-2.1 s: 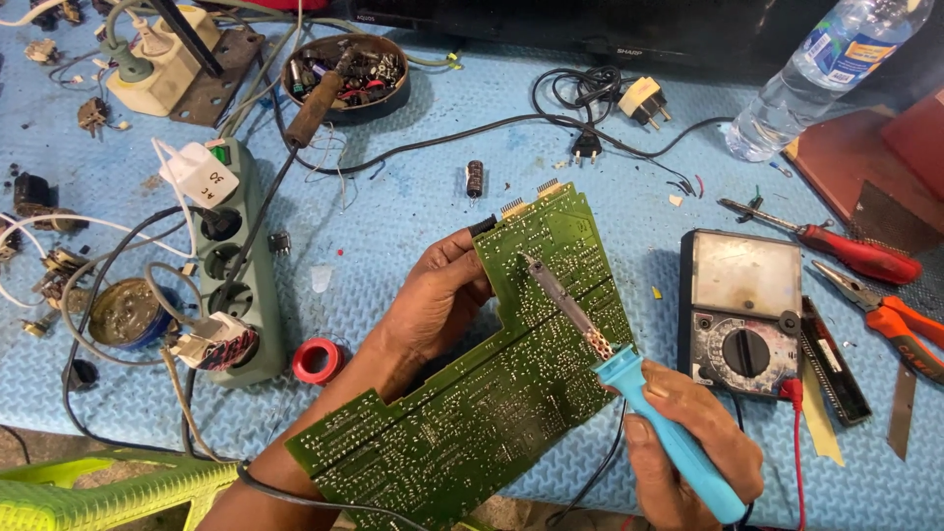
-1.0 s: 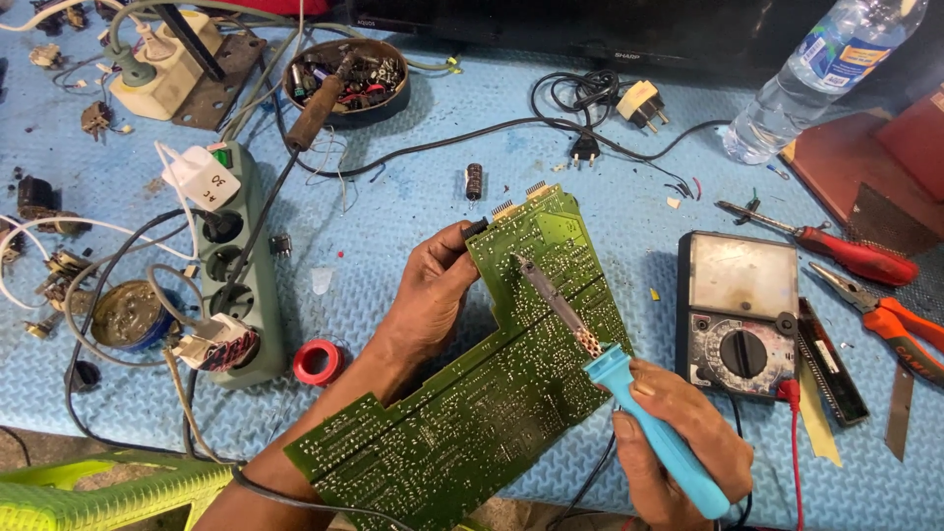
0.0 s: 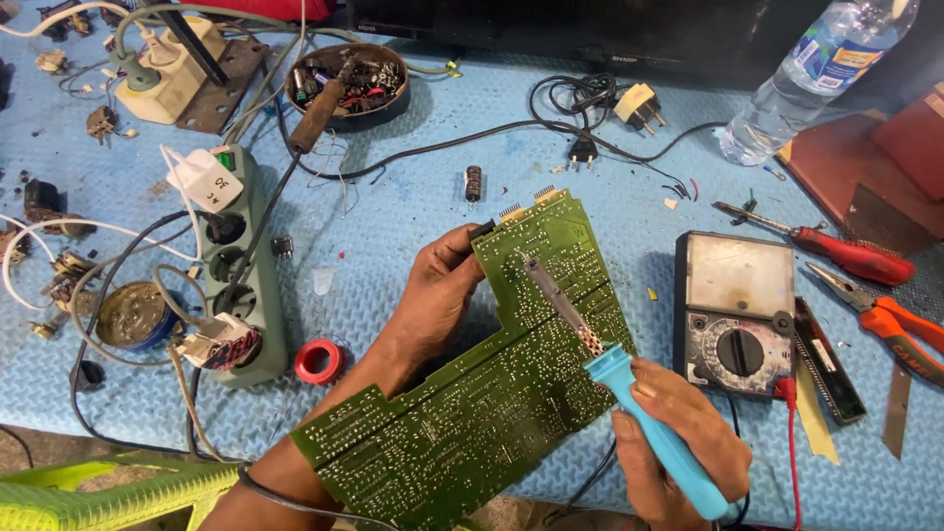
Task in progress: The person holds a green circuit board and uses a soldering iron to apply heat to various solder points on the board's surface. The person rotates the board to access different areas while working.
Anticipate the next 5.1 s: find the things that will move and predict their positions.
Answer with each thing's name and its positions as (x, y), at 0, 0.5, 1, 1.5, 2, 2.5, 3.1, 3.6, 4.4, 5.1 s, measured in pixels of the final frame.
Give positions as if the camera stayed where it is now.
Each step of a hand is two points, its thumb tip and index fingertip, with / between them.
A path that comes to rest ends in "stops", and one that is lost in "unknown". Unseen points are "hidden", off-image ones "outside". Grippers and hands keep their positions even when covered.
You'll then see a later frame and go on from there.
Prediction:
right hand: (625, 421)/(643, 398) (626, 424)/(644, 401) (625, 425)/(641, 402) (622, 421)/(639, 401) (624, 422)/(643, 401) (628, 423)/(647, 402) (624, 423)/(641, 398) (623, 424)/(640, 401) (620, 423)/(640, 399) (597, 418)/(612, 403)

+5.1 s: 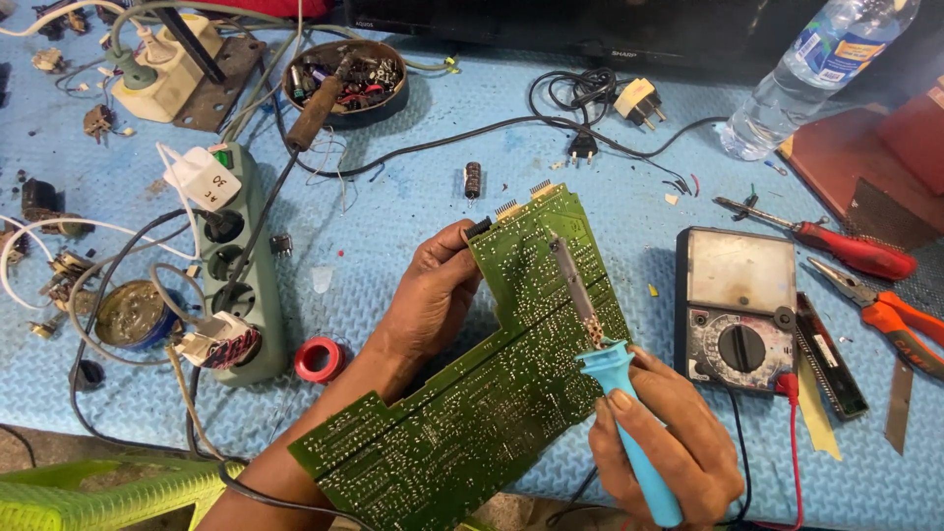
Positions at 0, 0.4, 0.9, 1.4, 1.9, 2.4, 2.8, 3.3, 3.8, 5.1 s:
blue-handled soldering iron: (609, 366) (595, 377) (594, 377) (612, 365) (606, 367) (606, 369) (606, 369) (609, 373) (610, 383) (604, 387)
left hand: (490, 248)/(489, 258) (489, 248)/(494, 253) (489, 248)/(500, 248) (489, 246)/(495, 251) (493, 253)/(505, 243) (498, 250)/(509, 247) (495, 248)/(508, 247) (497, 244)/(512, 253) (497, 254)/(508, 245) (495, 246)/(508, 257)
right hand: (597, 417)/(613, 402) (596, 433)/(610, 410) (595, 434)/(610, 408) (606, 419)/(624, 399) (607, 418)/(622, 399) (608, 427)/(623, 403) (608, 429)/(622, 404) (611, 431)/(626, 409) (613, 432)/(632, 413) (610, 437)/(626, 417)

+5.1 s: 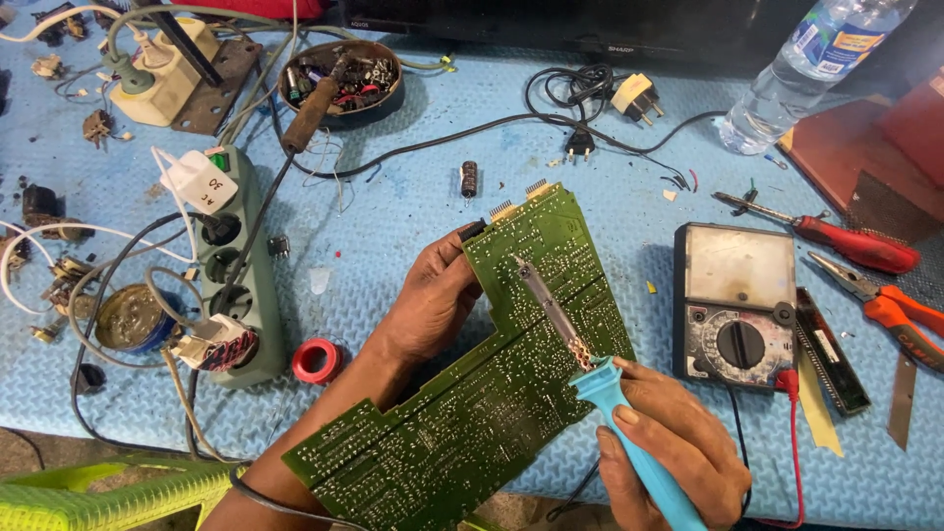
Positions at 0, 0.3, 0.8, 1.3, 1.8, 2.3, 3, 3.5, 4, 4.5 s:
green circuit board: (485, 400) (483, 400) (486, 401) (484, 401) (488, 399) (485, 398) (485, 391) (478, 380) (487, 395) (492, 401)
blue-handled soldering iron: (600, 386) (595, 380) (597, 378) (591, 379) (613, 385) (624, 372) (627, 372) (629, 375) (646, 374) (624, 408)
left hand: (490, 245)/(504, 256) (490, 245)/(502, 259) (491, 246)/(502, 253) (488, 248)/(500, 258) (491, 240)/(490, 262) (438, 214)/(455, 228) (436, 216)/(451, 231) (448, 244)/(458, 233) (486, 274)/(496, 253) (496, 269)/(518, 246)
right hand: (607, 436)/(622, 416) (603, 432)/(619, 410) (603, 431)/(617, 409) (597, 431)/(609, 410) (611, 436)/(626, 417) (618, 424)/(639, 408) (622, 420)/(643, 407) (624, 423)/(646, 408) (637, 422)/(663, 410) (623, 454)/(646, 441)

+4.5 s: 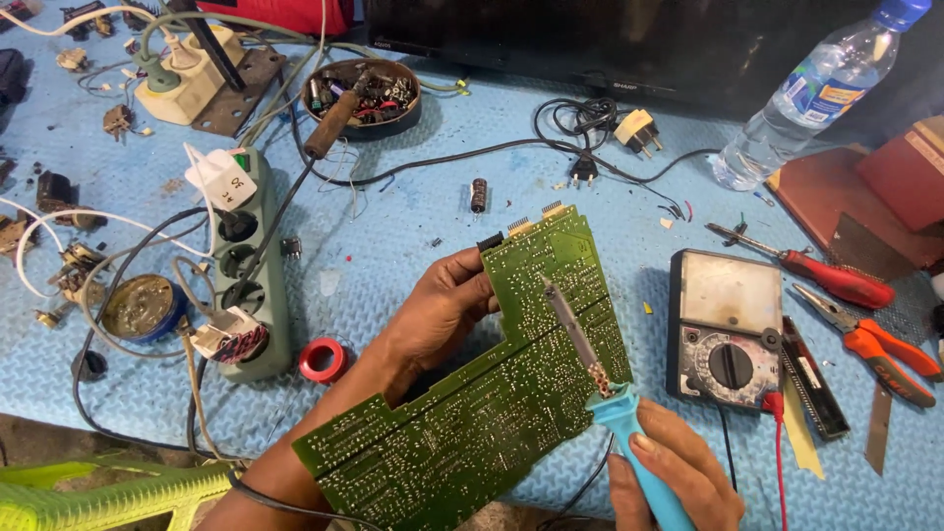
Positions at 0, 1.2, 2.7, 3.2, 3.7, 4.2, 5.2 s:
blue-handled soldering iron: (617, 412) (605, 405) (600, 404) stops
left hand: (501, 275)/(522, 256) (505, 282)/(526, 264) (504, 282)/(510, 278) (506, 280)/(515, 275) (505, 280)/(511, 281) (505, 281)/(509, 281) (508, 287)/(517, 281)
right hand: (614, 456)/(636, 442) (606, 450)/(622, 427) (600, 472)/(604, 439) (602, 452)/(609, 435) (594, 452)/(610, 422) (586, 452)/(598, 429) (588, 463)/(602, 432)

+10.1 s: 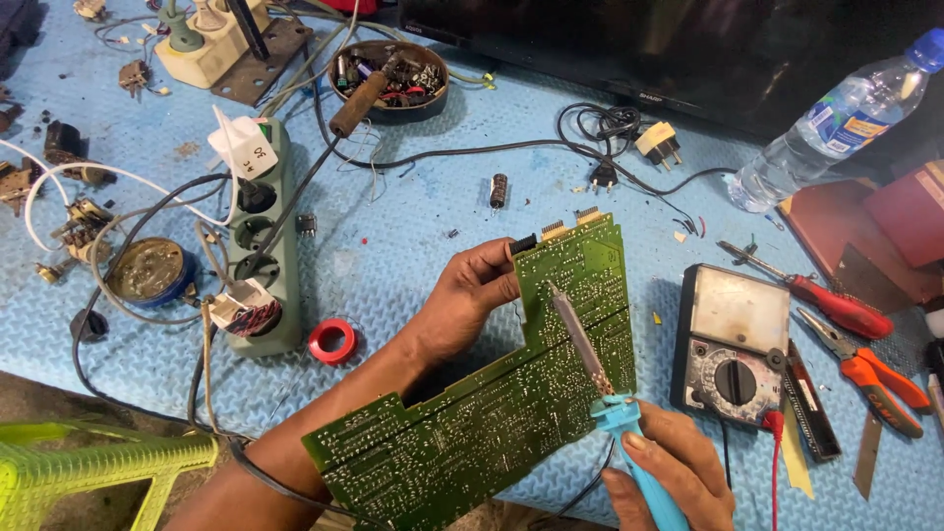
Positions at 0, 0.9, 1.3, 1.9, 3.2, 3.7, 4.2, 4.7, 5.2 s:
blue-handled soldering iron: (617, 416) (606, 414) (596, 417) (594, 418) (587, 420) (583, 420) (582, 422) (607, 432) (599, 433)
left hand: (533, 277)/(538, 285) (534, 280)/(530, 288) (533, 279)/(528, 287) (532, 277)/(533, 281) (530, 277)/(518, 289) (527, 267)/(528, 280) (525, 278)/(537, 270) (512, 304)/(527, 288) (509, 312)/(533, 285)
right hand: (608, 473)/(628, 437) (590, 461)/(608, 436) (576, 460)/(590, 444) (573, 459)/(584, 441) (568, 463)/(578, 444) (566, 460)/(574, 444) (566, 462)/(574, 443) (593, 477)/(604, 454) (591, 478)/(595, 454)

